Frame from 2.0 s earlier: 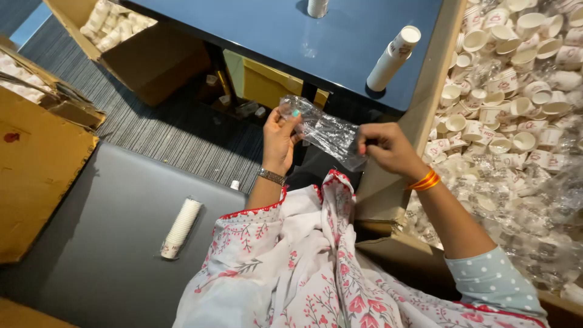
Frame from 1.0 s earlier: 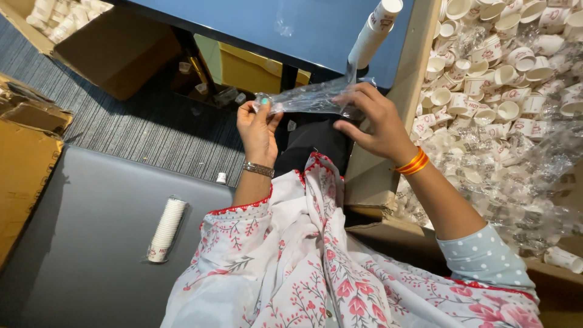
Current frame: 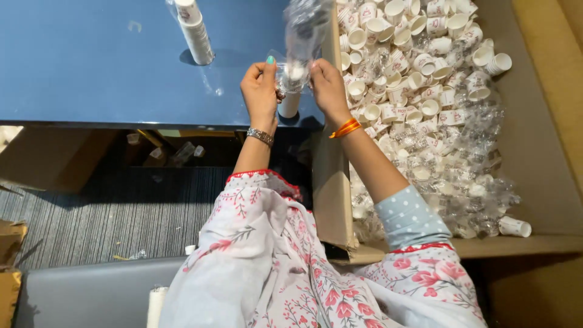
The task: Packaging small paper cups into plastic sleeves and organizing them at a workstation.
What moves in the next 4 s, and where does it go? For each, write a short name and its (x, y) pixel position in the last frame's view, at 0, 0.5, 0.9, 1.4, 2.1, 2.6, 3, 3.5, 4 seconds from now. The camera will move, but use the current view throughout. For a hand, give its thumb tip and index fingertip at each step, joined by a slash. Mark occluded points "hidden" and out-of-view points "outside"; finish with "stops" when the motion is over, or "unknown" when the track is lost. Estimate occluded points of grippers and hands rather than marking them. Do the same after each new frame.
clear plastic sleeve: (302, 41) (290, 65) (257, 103) (252, 157) (267, 134) (268, 143) (280, 126) (196, 38) (208, 50)
stack of white paper cups: (291, 91) (291, 91) (263, 102) (253, 157) (267, 138) (268, 141) (279, 122) (196, 38) (208, 50)
left hand: (271, 59)/(276, 71) (269, 87)/(265, 92) (260, 96)/(257, 93) (246, 82)/(255, 93) (261, 102)/(256, 100) (255, 103)/(252, 98) (271, 122)/(275, 95) (218, 63)/(174, 52) (422, 148)/(435, 128)
right hand: (310, 63)/(308, 80) (299, 99)/(301, 101) (286, 92)/(287, 94) (277, 85)/(278, 95) (273, 94)/(275, 101) (263, 109)/(259, 100) (286, 98)/(281, 97) (304, 161)/(299, 166) (449, 131)/(442, 131)

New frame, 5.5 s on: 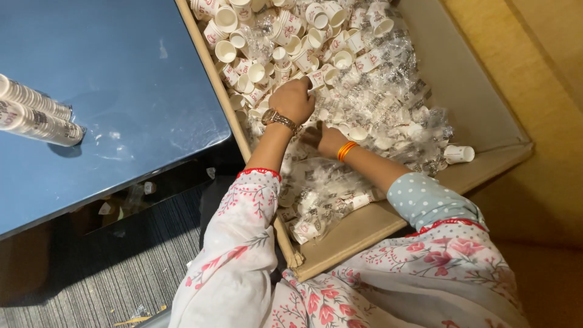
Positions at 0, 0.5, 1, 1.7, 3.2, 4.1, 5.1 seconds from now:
stack of white paper cups: (312, 81) (326, 85) (316, 89) (325, 86) (306, 117) (300, 111) (305, 110)
left hand: (311, 95)/(307, 88) (328, 102)/(327, 67) (319, 101)/(312, 72) (340, 98)/(329, 66) (321, 115)/(310, 104) (314, 108)/(305, 102) (317, 112)/(312, 100)
right hand: (308, 146)/(300, 140) (328, 79)/(320, 79) (338, 147)/(331, 143) (335, 78)/(335, 74) (319, 125)/(310, 113) (318, 150)/(312, 125) (317, 117)/(297, 93)

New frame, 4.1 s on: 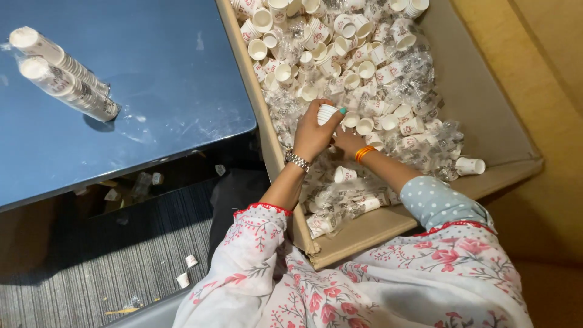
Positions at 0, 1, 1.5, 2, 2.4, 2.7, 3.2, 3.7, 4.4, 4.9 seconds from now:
small printed paper cup: hidden hidden hidden hidden hidden hidden (341, 80) (334, 97) hidden hidden
left hand: (342, 114)/(332, 107) (343, 117)/(338, 105) (345, 120)/(343, 111) (341, 117)/(338, 103) (342, 114)/(329, 92) (346, 119)/(341, 109) (337, 110)/(306, 87) (344, 109)/(328, 86) (333, 104)/(319, 95) (342, 112)/(327, 100)
right hand: (332, 157)/(329, 131) (345, 122)/(329, 97) (335, 148)/(328, 143) (360, 130)/(357, 124) (348, 110)/(341, 117) (358, 148)/(345, 143) (352, 83)/(349, 84) (359, 77)/(342, 88) (325, 101)/(325, 95) (310, 131)/(300, 128)

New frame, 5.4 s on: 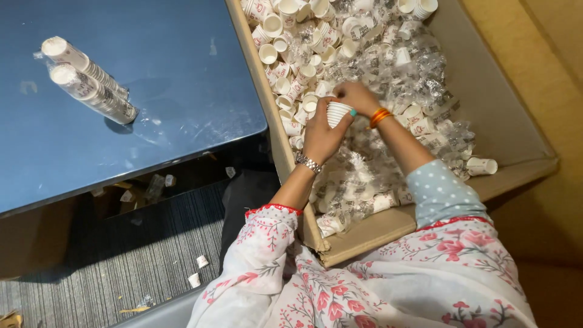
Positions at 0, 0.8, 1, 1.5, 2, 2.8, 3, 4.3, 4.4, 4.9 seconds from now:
stack of white paper cups: (338, 114) (341, 108) (336, 105) (336, 107) (317, 96) (326, 102) (327, 102) (344, 112) stops
small printed paper cup: hidden (354, 77) (336, 93) hidden hidden hidden hidden hidden hidden hidden
left hand: (352, 114)/(336, 101) (354, 117)/(334, 86) (352, 113)/(327, 84) (351, 114)/(329, 89) (330, 101)/(305, 76) (342, 107)/(318, 82) (344, 109)/(320, 84) (351, 129)/(333, 87) stops
right hand: (329, 101)/(336, 99) (356, 72)/(353, 53) (340, 90)/(330, 83) (347, 84)/(341, 82) (305, 98)/(292, 98) (296, 87)/(289, 89) (304, 82)/(300, 84) (382, 127)/(383, 122) (401, 120)/(403, 118) (408, 136)/(408, 126)

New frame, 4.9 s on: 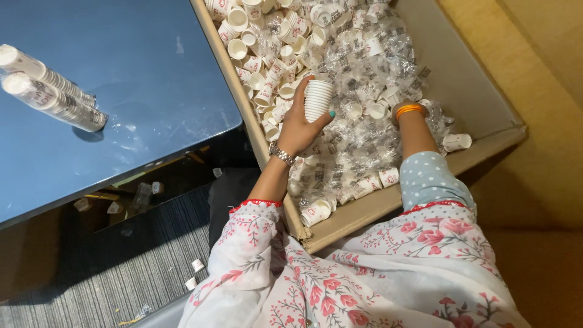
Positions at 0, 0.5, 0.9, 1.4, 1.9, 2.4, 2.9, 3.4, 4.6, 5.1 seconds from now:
stack of white paper cups: (318, 100) (318, 101) (315, 103) (308, 98) (182, 111) (173, 105) stops
small printed paper cup: hidden hidden (327, 72) (309, 79) hidden hidden hidden hidden hidden hidden
small printed paper cup: hidden hidden hidden hidden hidden hidden hidden hidden (325, 72) (324, 127)
left hand: (330, 117)/(308, 76) (331, 118)/(309, 77) (327, 118)/(306, 75) (320, 114)/(294, 72) (203, 115)/(190, 81) (189, 131)/(202, 109) (318, 105)/(319, 85) (307, 114)/(307, 99) (167, 79)/(159, 74) (270, 77)/(265, 56)
right hand: (389, 120)/(388, 109) (396, 103)/(395, 96) (331, 74)/(335, 59) (319, 77)/(311, 75) (339, 130)/(338, 122) (344, 141)/(334, 122) (342, 98)/(338, 89) (313, 137)/(312, 134) (338, 66)/(335, 64) (343, 95)/(338, 93)

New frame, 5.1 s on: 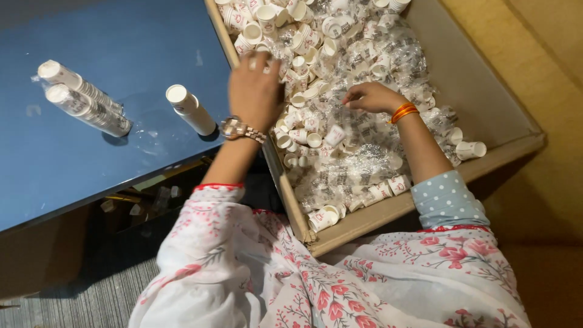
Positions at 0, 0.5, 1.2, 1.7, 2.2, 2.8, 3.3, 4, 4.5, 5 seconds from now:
stack of white paper cups: (191, 110) (191, 110) (191, 110) (191, 110) (191, 110) (191, 110) (191, 110) (191, 110) (187, 137) (203, 130)
clear plastic sleeve: hidden hidden (250, 139) (87, 192) (271, 176) (248, 135) (250, 144) (225, 52) (213, 68) (226, 104)
left hand: (280, 88)/(276, 68) (338, 125)/(338, 104) (219, 144)/(215, 134) (78, 209)/(71, 205) (238, 177)/(234, 170) (193, 150)/(207, 151) (185, 129)/(180, 124) (181, 105)/(185, 111) (186, 114)/(187, 118) (201, 128)/(203, 132)
right hand: (353, 105)/(349, 102) (367, 105)/(366, 101) (234, 286)/(236, 253) (251, 309)/(249, 303) (266, 201)/(270, 165) (281, 139)/(278, 127) (212, 120)/(197, 123) (232, 94)/(234, 90) (229, 112)/(229, 109) (230, 129)/(227, 120)

